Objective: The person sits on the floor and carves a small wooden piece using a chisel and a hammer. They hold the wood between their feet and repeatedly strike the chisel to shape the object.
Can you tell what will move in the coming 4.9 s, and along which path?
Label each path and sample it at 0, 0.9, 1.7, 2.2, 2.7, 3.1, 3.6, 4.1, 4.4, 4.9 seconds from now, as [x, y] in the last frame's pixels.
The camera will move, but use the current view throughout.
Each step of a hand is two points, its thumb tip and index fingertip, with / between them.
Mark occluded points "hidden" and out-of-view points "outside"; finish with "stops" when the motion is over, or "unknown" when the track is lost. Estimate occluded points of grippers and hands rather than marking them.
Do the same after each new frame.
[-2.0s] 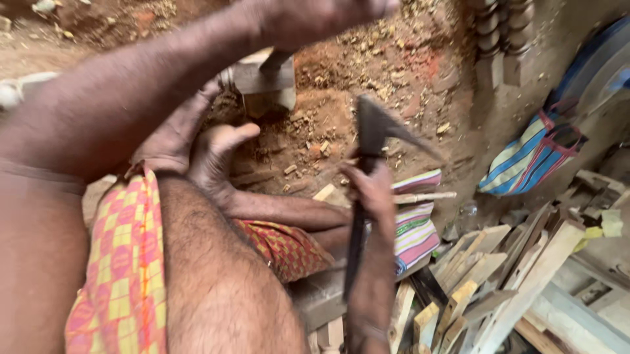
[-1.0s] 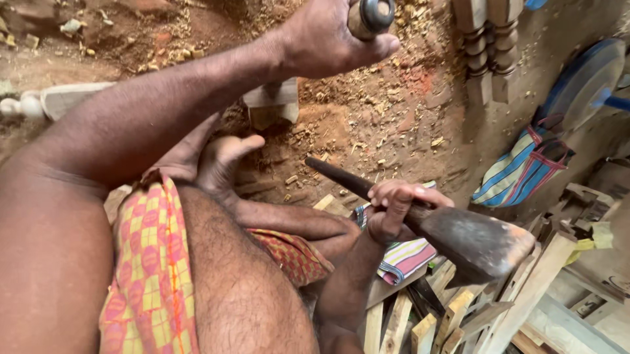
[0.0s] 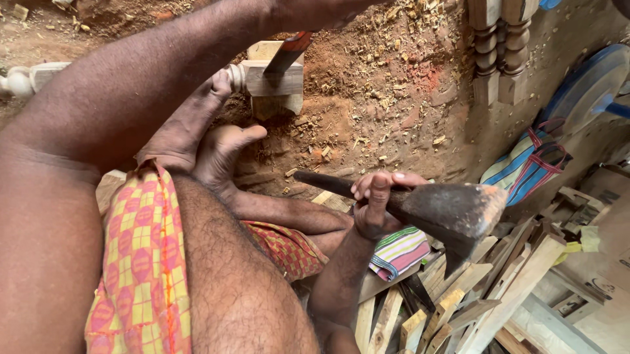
iron adze hammer with dark handle: [413, 205] [504, 185] [417, 241] [421, 241] [411, 252] [412, 254] [412, 255] [413, 254] [415, 254] [412, 245]
wide chisel with red-necked blade: [298, 40] [375, 22] [382, 47] [386, 66] [356, 84] [354, 86] [353, 83] [367, 90] [370, 88] [364, 111]
left hand: [393, 8]/[377, 14] [403, 58]/[376, 44] unknown
right hand: [382, 180]/[403, 177] [463, 148]/[481, 157] [414, 222]/[411, 219] [424, 223]/[419, 222] [417, 234]/[411, 232] [418, 237]/[411, 233] [418, 237]/[411, 234] [418, 235]/[412, 233] [417, 236]/[411, 233] [414, 226]/[414, 224]

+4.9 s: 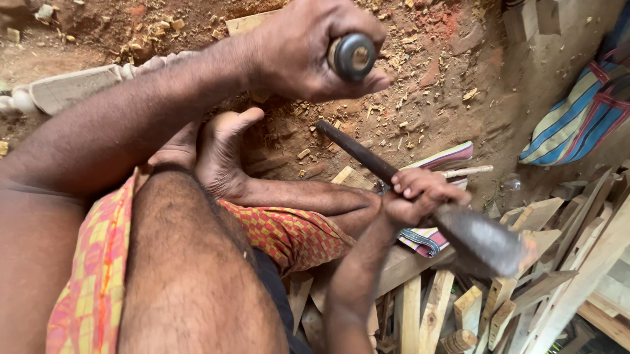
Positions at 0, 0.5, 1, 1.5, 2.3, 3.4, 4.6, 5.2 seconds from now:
iron adze hammer with dark handle: [441, 212] [440, 138] [410, 202] [545, 232] [465, 190] [406, 201] [436, 196] [413, 199]
wide chisel with red-necked blade: [346, 57] [349, 83] [352, 63] [350, 79] [359, 62] [337, 75] outside outside
left hand: [384, 87]/[349, 65] [365, 106]/[352, 90] [388, 76]/[364, 69] [377, 91]/[360, 80] [378, 75]/[365, 69] [357, 105]/[333, 84] outside [88, 105]/[65, 56]
right hand: [440, 191]/[441, 188] [420, 153]/[447, 138] [393, 169]/[419, 178] [478, 161]/[509, 163] [436, 154]/[460, 168] [394, 175]/[413, 183] [435, 169]/[440, 177] [398, 173]/[417, 181]

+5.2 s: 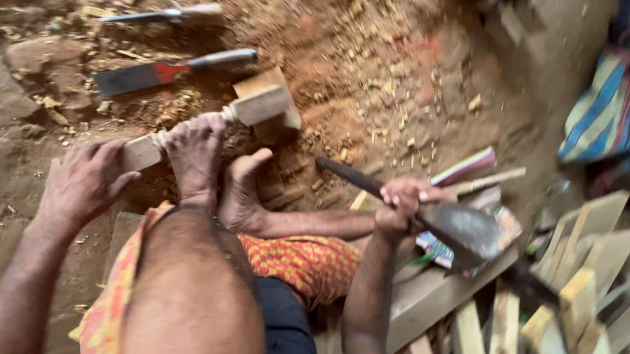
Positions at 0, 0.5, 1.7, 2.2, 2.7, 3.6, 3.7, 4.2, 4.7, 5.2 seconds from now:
iron adze hammer with dark handle: [428, 212] [407, 200] [354, 155] [421, 176] [433, 202] [438, 202] [443, 202] [422, 205] [430, 205] [414, 219]
narrow chisel with wooden handle: [167, 15] [167, 15] [167, 15] [167, 15] [167, 15] hidden hidden [147, 6] [186, 21] [294, 88]
turned wooden furniture leg: [172, 141] [179, 150] hidden [184, 144] [190, 134] [196, 143] [188, 142] [187, 152] stops
left hand: [139, 173]/[123, 139] [151, 189]/[132, 155] unknown
right hand: [408, 189]/[429, 193] [382, 171]/[404, 179] [321, 162]/[344, 165] [386, 151]/[407, 155] [415, 178]/[435, 183] [425, 181]/[435, 183] [431, 189]/[436, 185] [411, 188]/[419, 186] [410, 190]/[415, 184] [388, 202]/[396, 195]

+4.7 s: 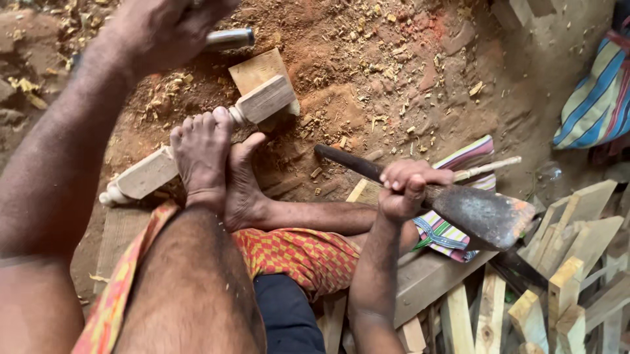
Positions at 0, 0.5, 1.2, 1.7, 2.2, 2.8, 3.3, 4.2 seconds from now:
iron adze hammer with dark handle: [438, 198] [423, 213] [425, 221] [432, 213] [413, 148] [413, 207] [413, 215] [453, 207]
narrow chisel with wooden handle: [195, 5] [310, 81] [313, 86] [320, 102] [309, 98] [317, 65] [311, 78] [302, 54]
left hand: [238, 7]/[234, 4] [339, 111]/[315, 99] [337, 109]/[312, 100] [333, 124]/[320, 116] [325, 119]/[321, 114] [350, 101]/[329, 74] [343, 103]/[313, 92] [339, 80]/[316, 76]
right hand: [420, 183]/[423, 177] [399, 195]/[405, 188] [398, 199]/[400, 193] [399, 192]/[406, 186] [371, 140]/[383, 128] [386, 182]/[395, 175] [387, 190]/[393, 185] [427, 188]/[435, 175]

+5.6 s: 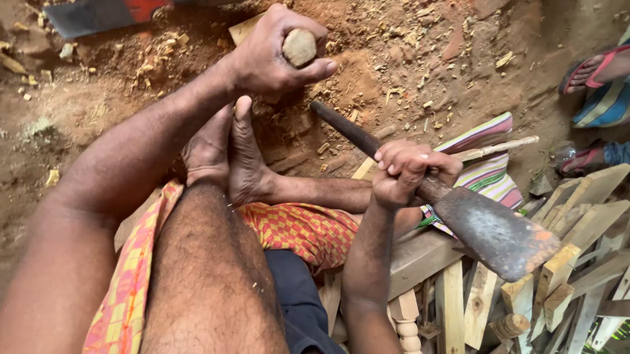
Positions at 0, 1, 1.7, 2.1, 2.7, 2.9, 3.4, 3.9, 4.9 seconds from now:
iron adze hammer with dark handle: [440, 197] [433, 180] [359, 107] [347, 128] [404, 194] [397, 195] [412, 191] [422, 192] [421, 193]
narrow chisel with wooden handle: [297, 48] [301, 63] [271, 76] [276, 59] [284, 31] [193, 34] [205, 65] [200, 68] [204, 69]
left hand: [333, 67]/[301, 62] [328, 83]/[302, 77] [305, 94]/[310, 54] [296, 110]/[315, 88] [328, 54]/[303, 55] [273, 85]/[277, 40] [260, 83]/[255, 61] [255, 84]/[253, 60] [262, 78]/[249, 63]
right hand: [422, 162]/[428, 159] [406, 151]/[418, 144] [334, 122]/[342, 98] [331, 115]/[341, 102] [379, 163]/[395, 161] [379, 186]/[393, 172] [389, 167]/[405, 166] [403, 168]/[418, 167] [408, 170]/[421, 170]

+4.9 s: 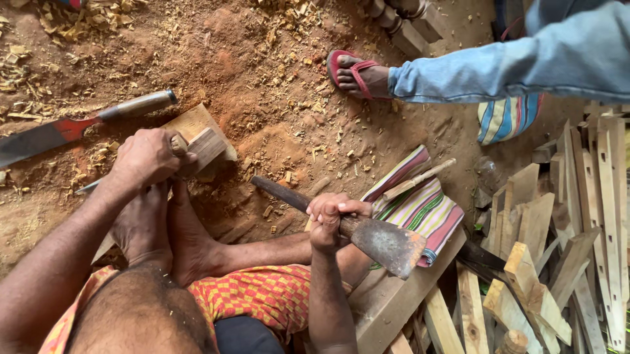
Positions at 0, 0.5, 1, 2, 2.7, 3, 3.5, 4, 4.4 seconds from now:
iron adze hammer with dark handle: [349, 226] [344, 228] [337, 228] [320, 212] [327, 228] [337, 214] [345, 214] [369, 214] [374, 224]
narrow chisel with wooden handle: [138, 165] [134, 162] [151, 145] [128, 156] [117, 144] [130, 143] [132, 148] [233, 121] [239, 119]
left hand: [195, 161]/[182, 151] [192, 158]/[169, 153] [186, 156]/[161, 157] [182, 149]/[164, 139] [186, 159]/[166, 150] [194, 157]/[173, 150] [191, 158]/[176, 152] [250, 146]/[234, 117] [262, 134]/[254, 123]
right hand: [331, 208]/[345, 206] [324, 209]/[336, 205] [318, 213]/[330, 207] [300, 196]/[312, 193] [311, 218]/[321, 205] [317, 202]/[328, 196] [326, 197]/[338, 192] [345, 196]/[356, 191] [355, 205]/[363, 199]

